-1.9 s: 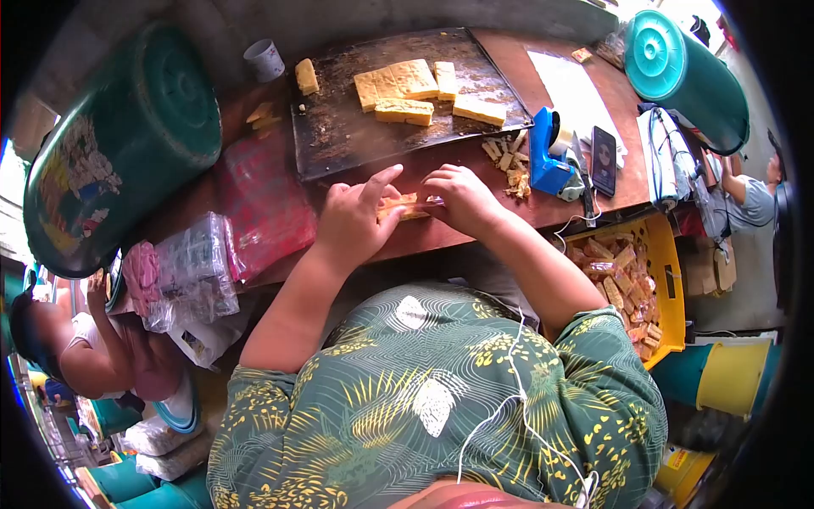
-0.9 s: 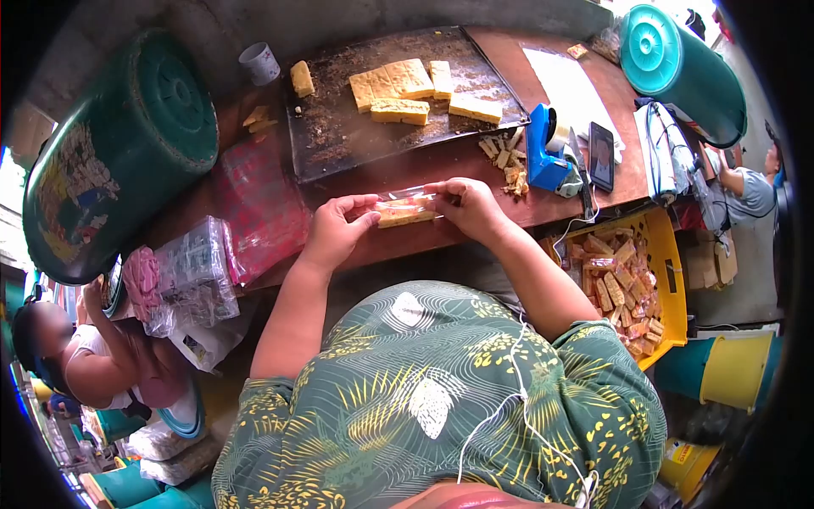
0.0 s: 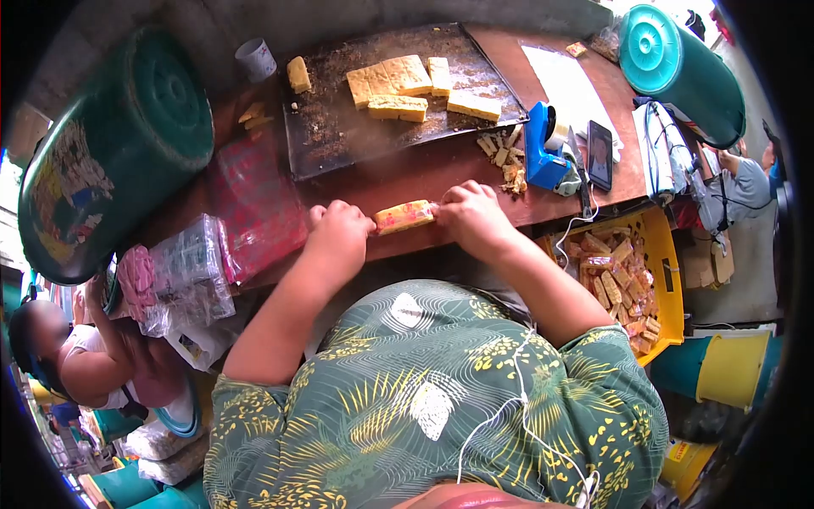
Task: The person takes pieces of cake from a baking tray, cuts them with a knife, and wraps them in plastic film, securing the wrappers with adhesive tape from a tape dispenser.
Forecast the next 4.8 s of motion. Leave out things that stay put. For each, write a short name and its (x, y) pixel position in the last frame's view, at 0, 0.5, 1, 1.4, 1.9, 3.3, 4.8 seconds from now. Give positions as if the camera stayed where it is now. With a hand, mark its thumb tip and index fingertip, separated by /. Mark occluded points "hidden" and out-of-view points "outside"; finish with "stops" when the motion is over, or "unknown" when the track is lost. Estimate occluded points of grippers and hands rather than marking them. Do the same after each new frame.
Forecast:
yellow cake slice: (404, 216) (402, 188) (411, 214) (416, 219) (417, 220) (433, 229) (644, 230)
left hand: (366, 236)/(368, 231) (379, 191)/(381, 178) (419, 242)/(409, 191) (422, 246)/(411, 194) (423, 244)/(411, 198) (415, 240)/(410, 217) (276, 195)/(261, 191)
right hand: (443, 222)/(437, 218) (426, 236)/(432, 190) (421, 242)/(419, 236) (577, 153)/(576, 148) (558, 181)/(564, 193) (556, 149)/(554, 158) (653, 227)/(665, 208)

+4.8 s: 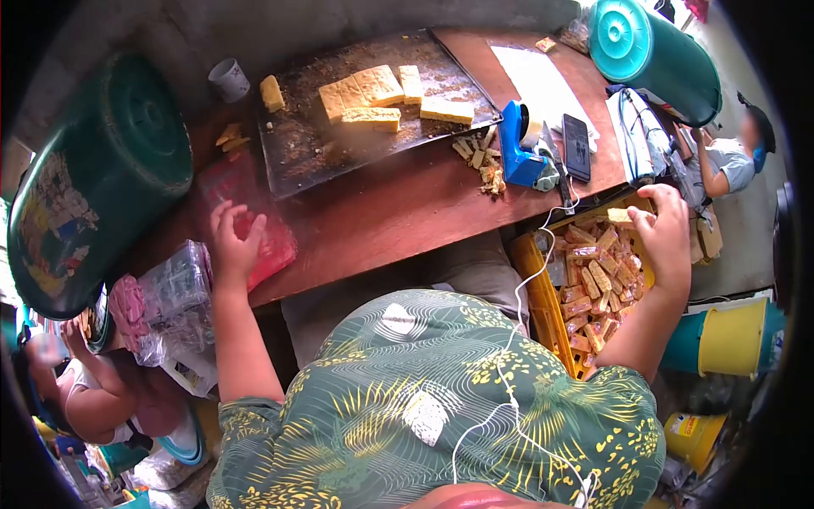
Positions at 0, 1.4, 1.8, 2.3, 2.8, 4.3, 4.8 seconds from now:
yellow cake slice: (446, 111) (468, 155) (463, 158) (458, 151) (473, 164) (392, 243) (392, 243)
clear printed plastic wrapper: hidden hidden (238, 206) (239, 203) (415, 230) (390, 223) (400, 224)
left hand: (257, 216)/(243, 213) (239, 225)/(241, 231) (205, 199)/(212, 190) (203, 214)/(210, 202) (418, 246)/(412, 244) (356, 198)/(342, 170) (368, 201)/(362, 199)
right hand: (635, 212)/(645, 192) (471, 158)/(462, 144) (458, 161)/(456, 146) (445, 160)/(458, 134) (466, 166)/(472, 148) (414, 276)/(395, 255) (436, 266)/(432, 260)

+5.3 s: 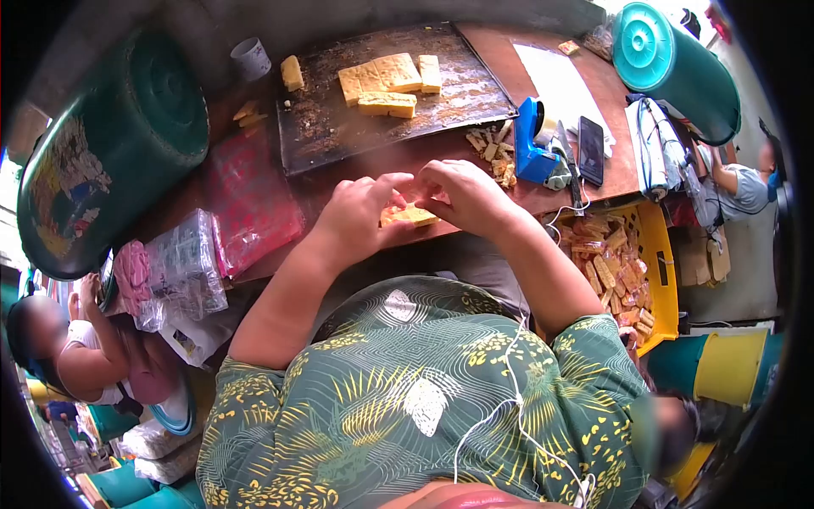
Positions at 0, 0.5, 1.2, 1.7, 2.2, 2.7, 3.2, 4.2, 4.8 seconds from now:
yellow cake slice: (408, 216) (405, 217) (406, 212) (412, 214) (413, 197) (413, 202) (417, 206) (418, 200) (413, 211)
left hand: (398, 212)/(404, 181) (388, 214)/(387, 185) (367, 224)/(360, 220) (371, 238)/(375, 230) (389, 199)/(386, 184) (414, 240)/(405, 189) (414, 239)/(407, 192) stops
right hand: (423, 211)/(421, 190) (440, 205)/(445, 202) (445, 215)/(454, 206) (452, 230)/(444, 226) (431, 252)/(437, 203) (425, 243)/(413, 226) unknown

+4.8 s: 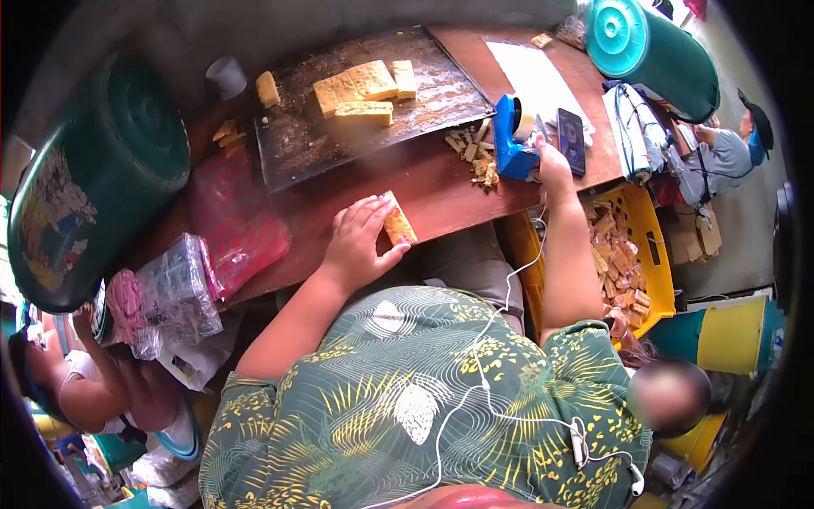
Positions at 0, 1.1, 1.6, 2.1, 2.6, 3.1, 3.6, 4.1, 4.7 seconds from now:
yellow cake slice: (397, 221) (389, 213) (394, 221) (441, 207) hidden hidden hidden hidden hidden
yellow cake slice: (403, 79) (403, 79) (403, 79) (403, 79) (403, 79) (403, 79) (403, 79) (405, 73) (427, 93)
clear printed plastic wrapper: (397, 221) (389, 213) (394, 221) (441, 207) hidden hidden hidden hidden hidden
left hand: (401, 247)/(390, 204) (395, 227)/(385, 182) (388, 205)/(384, 178) (387, 208)/(388, 193) (393, 214)/(393, 200) (391, 215)/(392, 204) (356, 221)/(357, 212) (246, 223)/(234, 228) (245, 219)/(237, 226)
right hand: (536, 136)/(527, 144) (398, 233)/(409, 210) (394, 237)/(402, 218) (447, 223)/(451, 199) (629, 243)/(634, 235) (608, 325)/(611, 303) (563, 170)/(565, 155) (411, 92)/(410, 65) (446, 100)/(435, 89)

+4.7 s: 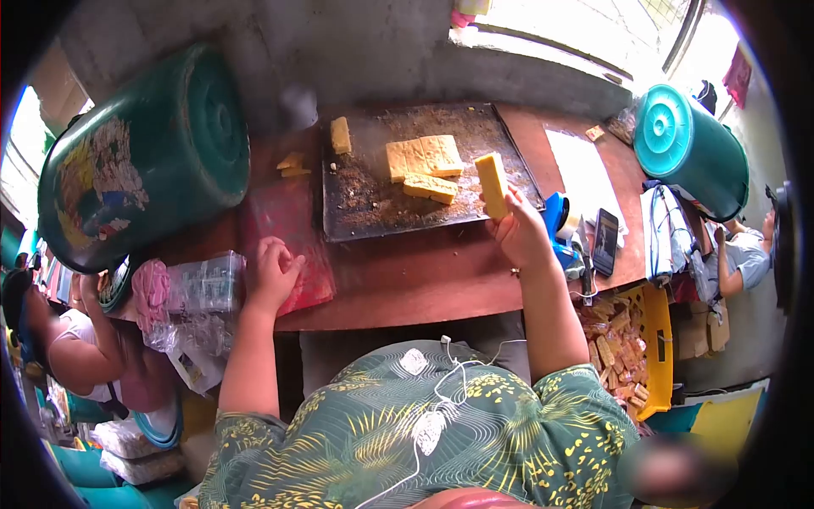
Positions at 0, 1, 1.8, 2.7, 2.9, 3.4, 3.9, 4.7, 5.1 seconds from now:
yellow cake slice: (492, 185) (451, 268) (433, 277) (434, 277) (431, 277) (431, 276) (429, 279) (447, 275) (445, 289)
clear printed plastic wrapper: (290, 248) (406, 288) (433, 273) (435, 275) (433, 273) (432, 276) (431, 279) (447, 275) (446, 289)
left hand: (297, 257)/(287, 261) (409, 313)/(391, 270) (422, 230)/(412, 219) (413, 273)/(413, 243) (398, 271)/(401, 267) (403, 281)/(392, 277) (396, 292)/(399, 285) (423, 278)/(435, 257) (450, 317)/(442, 263)
right hand: (508, 196)/(499, 181) (459, 291)/(462, 253) (450, 329)/(443, 315) (459, 270)/(467, 262) (463, 267)/(465, 264) (459, 278)/(466, 272) (469, 286)/(459, 282) (465, 294)/(466, 270) (491, 314)/(489, 285)

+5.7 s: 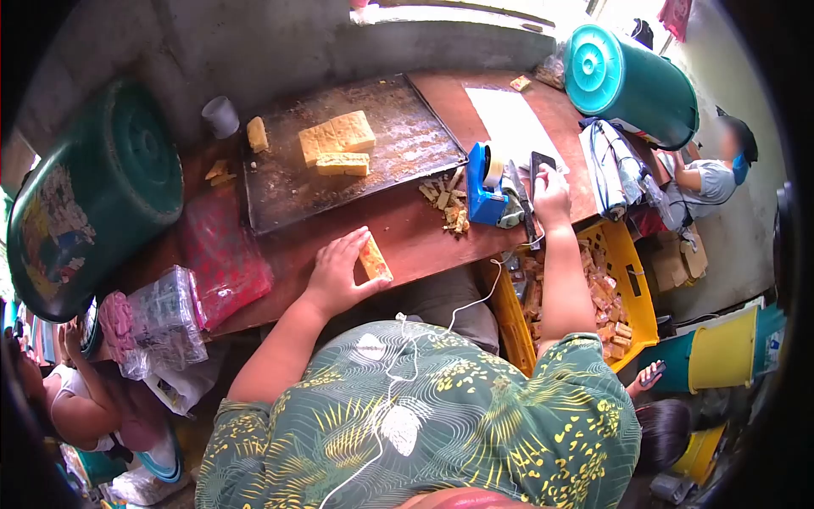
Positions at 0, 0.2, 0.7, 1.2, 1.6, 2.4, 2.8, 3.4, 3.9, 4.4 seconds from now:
yellow cake slice: (373, 257) (374, 256) (373, 258) (371, 259) (382, 263) (386, 268) (384, 273) hidden hidden hidden
clear printed plastic wrapper: (373, 257) (374, 256) (373, 258) (371, 259) (381, 263) (385, 268) (383, 273) hidden hidden hidden
left hand: (384, 283)/(364, 235) (385, 282)/(365, 234) (379, 279)/(366, 236) (365, 268)/(364, 234) (363, 270)/(361, 248) (380, 285)/(368, 263) (379, 288)/(368, 265) (256, 235)/(247, 223) (292, 292)/(289, 276) (247, 276)/(241, 264)
right hand: (538, 179)/(539, 168) (510, 191)/(503, 195) (499, 218)/(506, 225) (377, 283)/(380, 271) (463, 207)/(477, 190) (430, 234)/(432, 243) (389, 276)/(408, 269) (574, 254)/(584, 241) (378, 326)/(391, 320) (494, 360)/(488, 334)

